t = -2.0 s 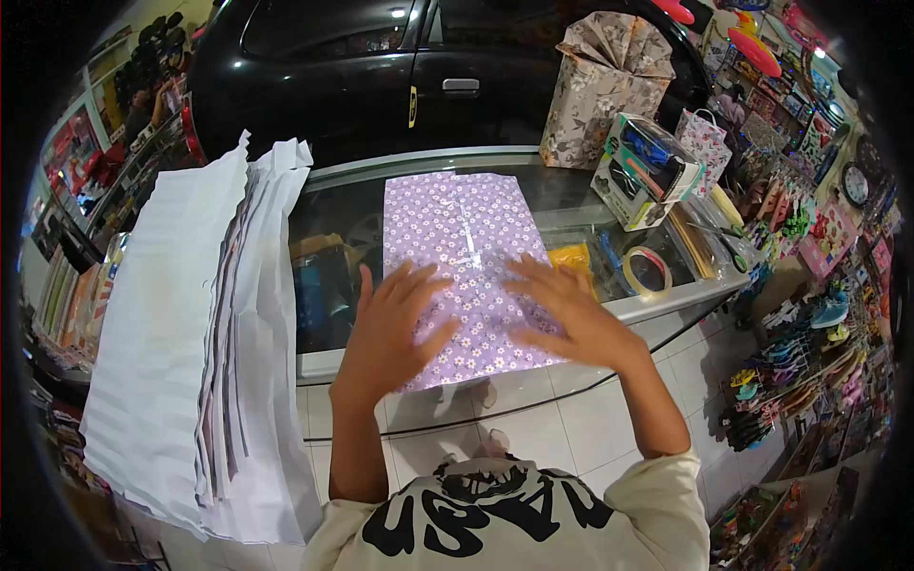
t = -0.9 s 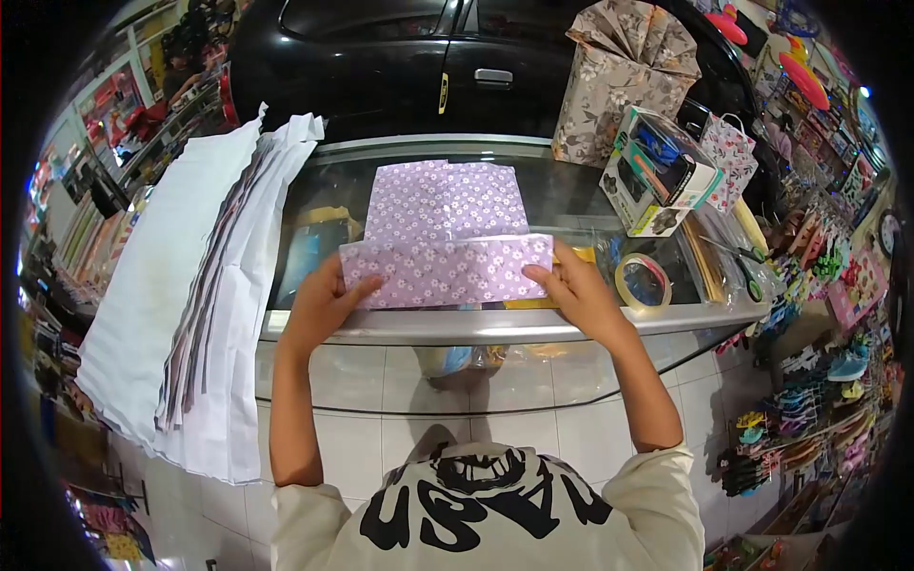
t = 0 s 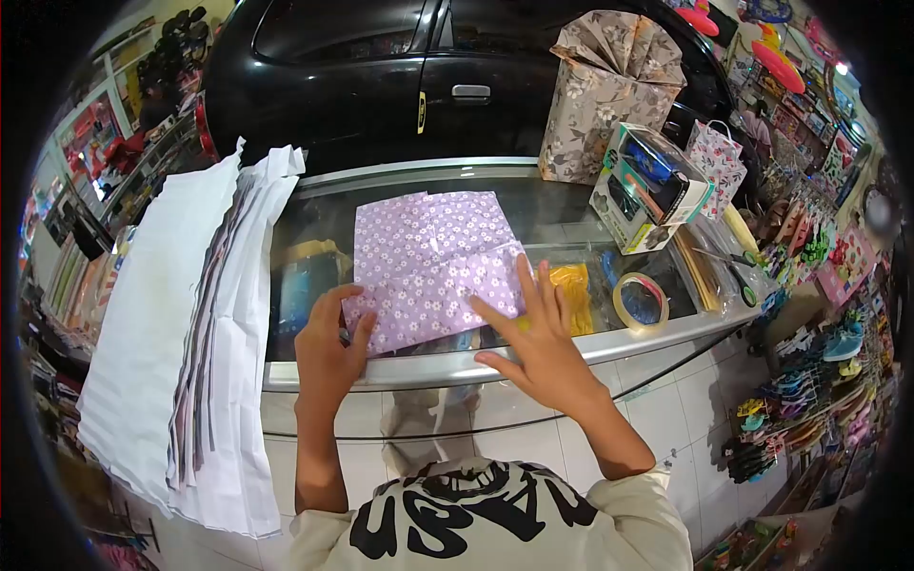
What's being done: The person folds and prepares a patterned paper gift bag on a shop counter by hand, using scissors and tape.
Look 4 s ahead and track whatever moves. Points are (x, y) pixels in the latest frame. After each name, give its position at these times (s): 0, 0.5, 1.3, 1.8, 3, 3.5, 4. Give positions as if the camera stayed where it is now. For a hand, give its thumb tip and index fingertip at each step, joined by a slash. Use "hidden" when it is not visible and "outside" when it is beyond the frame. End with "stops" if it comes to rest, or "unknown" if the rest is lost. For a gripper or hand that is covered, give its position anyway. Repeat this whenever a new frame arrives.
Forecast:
left hand: (369, 318)/(354, 293) (376, 318)/(366, 293) (458, 370)/(443, 315) (457, 369)/(445, 318) (378, 310)/(370, 265) (445, 393)/(399, 302) (441, 384)/(398, 302)
right hand: (478, 356)/(471, 303) (475, 386)/(475, 316) (450, 398)/(452, 319) (481, 376)/(503, 304) (420, 412)/(411, 340) (424, 424)/(408, 327) (510, 361)/(519, 295)

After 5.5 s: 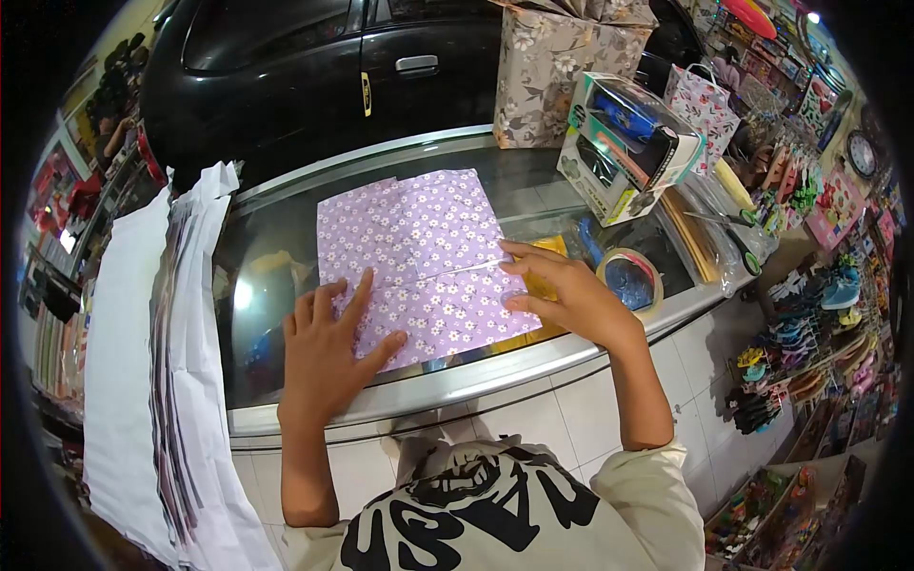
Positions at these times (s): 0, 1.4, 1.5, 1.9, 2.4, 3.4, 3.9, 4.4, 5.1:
purple floral wrapping paper: (417, 267) (405, 274) (405, 276) (402, 276) (403, 274) (405, 271) (409, 277) (414, 261) (409, 238)
left hand: (400, 338)/(367, 279) (362, 357)/(346, 304) (358, 364)/(346, 306) (348, 374)/(339, 312) (407, 346)/(413, 296) (417, 344)/(397, 277) (445, 342)/(405, 343) (425, 329)/(463, 301) (423, 349)/(432, 319)
right hand: (508, 309)/(507, 269) (444, 406)/(431, 322) (444, 408)/(424, 334) (444, 411)/(421, 337) (446, 393)/(434, 314) (497, 297)/(504, 265) (522, 322)/(523, 280) (530, 315)/(531, 275) (518, 331)/(504, 268)

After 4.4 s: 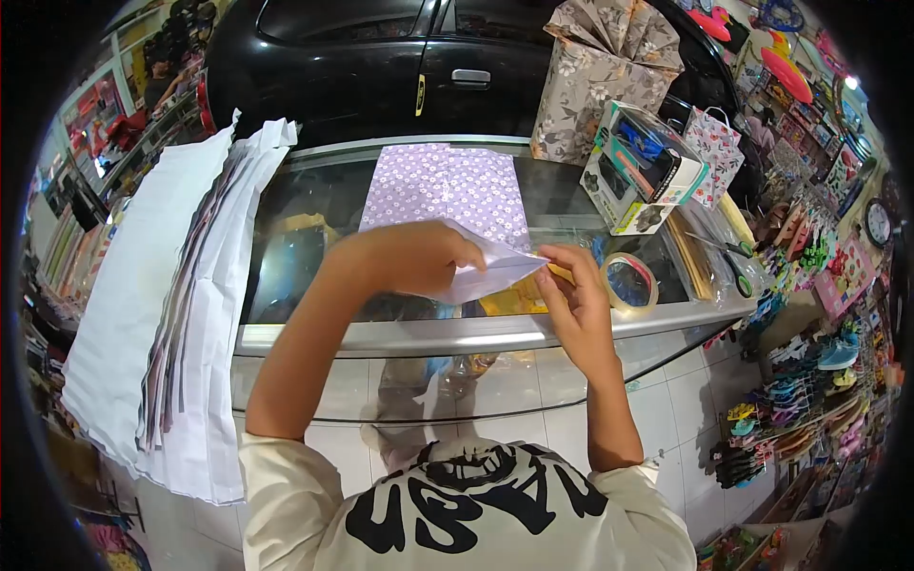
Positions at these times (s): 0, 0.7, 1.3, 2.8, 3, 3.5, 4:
purple floral wrapping paper: (450, 217) (449, 201) (473, 214) (454, 205) (453, 207) (437, 199) (434, 206)
left hand: (447, 278)/(483, 262) (442, 294)/(453, 275) (450, 254)/(461, 233) (444, 297)/(465, 274) (396, 267)/(394, 217) (382, 291)/(368, 207) (400, 341)/(396, 238)
right hand: (538, 279)/(544, 246) (526, 295)/(522, 239) (510, 318)/(501, 272) (499, 343)/(481, 292) (495, 334)/(490, 293) (465, 268)/(454, 251) (429, 332)/(418, 308)

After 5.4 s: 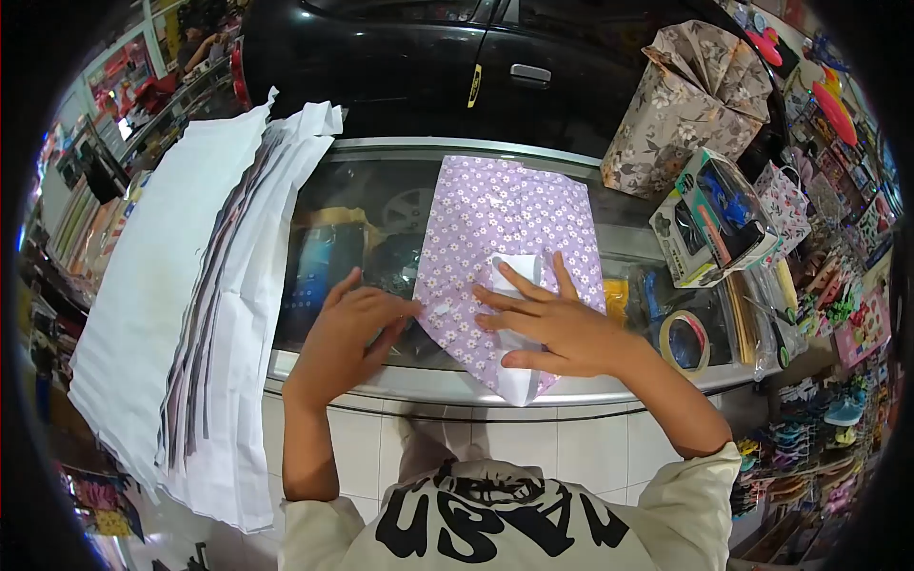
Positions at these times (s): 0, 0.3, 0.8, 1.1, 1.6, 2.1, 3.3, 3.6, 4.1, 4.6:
left hand: (388, 337)/(419, 309) (393, 345)/(413, 318) (447, 361)/(457, 303) (446, 353)/(455, 300) (445, 348)/(453, 290) (451, 374)/(471, 320) (497, 415)/(488, 318) (494, 416)/(493, 319) (485, 427)/(475, 301) (473, 412)/(478, 301)
right hand: (502, 366)/(483, 324) (502, 364)/(481, 323) (505, 367)/(476, 329) (505, 366)/(471, 334) (514, 369)/(485, 359) (505, 324)/(480, 284) (506, 387)/(519, 314) (506, 386)/(518, 314) (487, 431)/(483, 368) (475, 444)/(469, 382)

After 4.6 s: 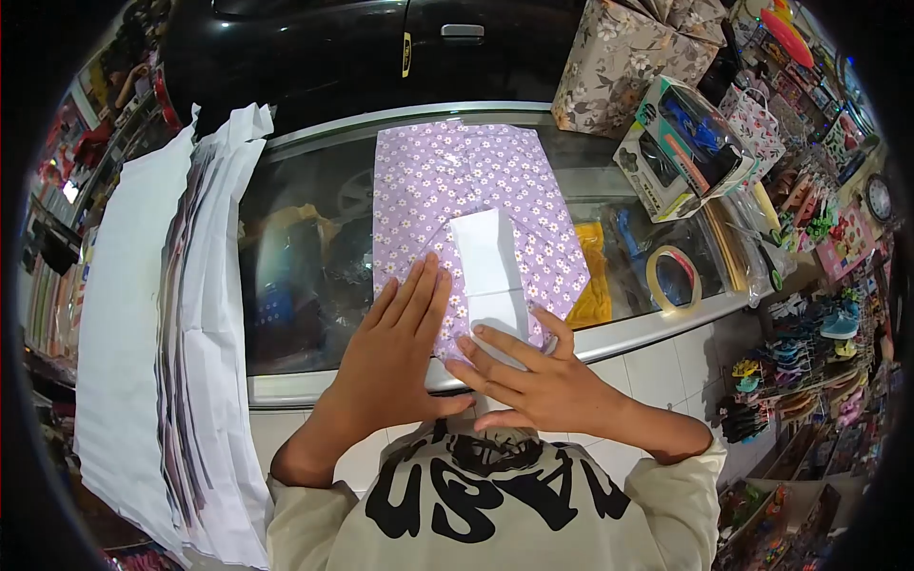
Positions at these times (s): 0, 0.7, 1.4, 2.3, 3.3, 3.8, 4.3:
purple floral wrapping paper: (473, 236) (475, 230) (482, 229) (482, 221) (485, 221) (485, 221) (477, 221)
left hand: (467, 395)/(446, 276) (470, 356)/(452, 280) (524, 345)/(498, 258) (530, 349)/(512, 276) (523, 351)/(520, 284) stops
right hand: (476, 427)/(455, 365) (539, 332)/(526, 269) (547, 342)/(526, 283) (549, 344)/(529, 274) (584, 332)/(588, 263) (571, 332)/(561, 261) (536, 288)/(512, 234)

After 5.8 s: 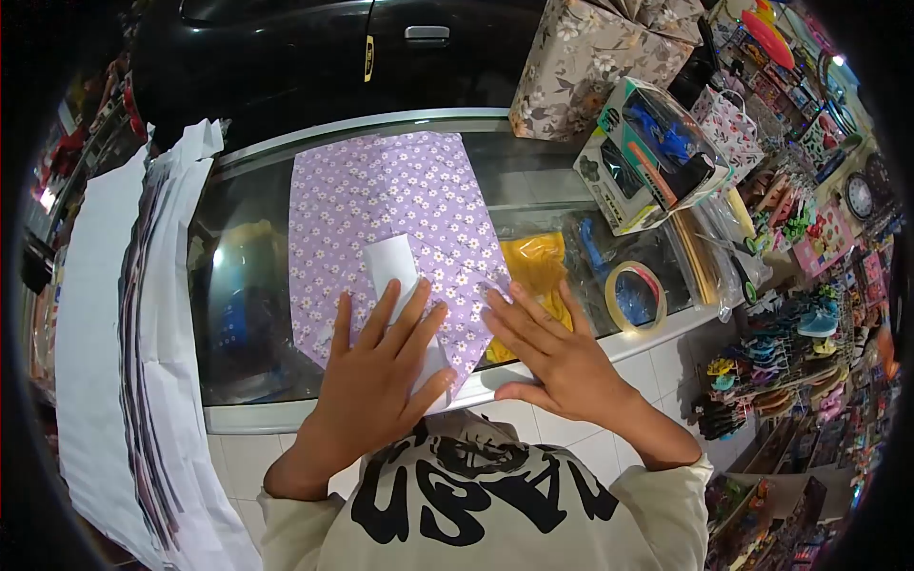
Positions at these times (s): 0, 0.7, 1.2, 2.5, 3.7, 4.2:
purple floral wrapping paper: (394, 250) (382, 246) (382, 242) (377, 248) (362, 253) (364, 249)
left hand: (443, 373)/(436, 308) (406, 336)/(421, 288) unknown
right hand: (492, 398)/(487, 319) (480, 421)/(445, 357) (484, 390)/(466, 330) (435, 260)/(418, 220) (449, 306)/(440, 281) (449, 321)/(433, 284)

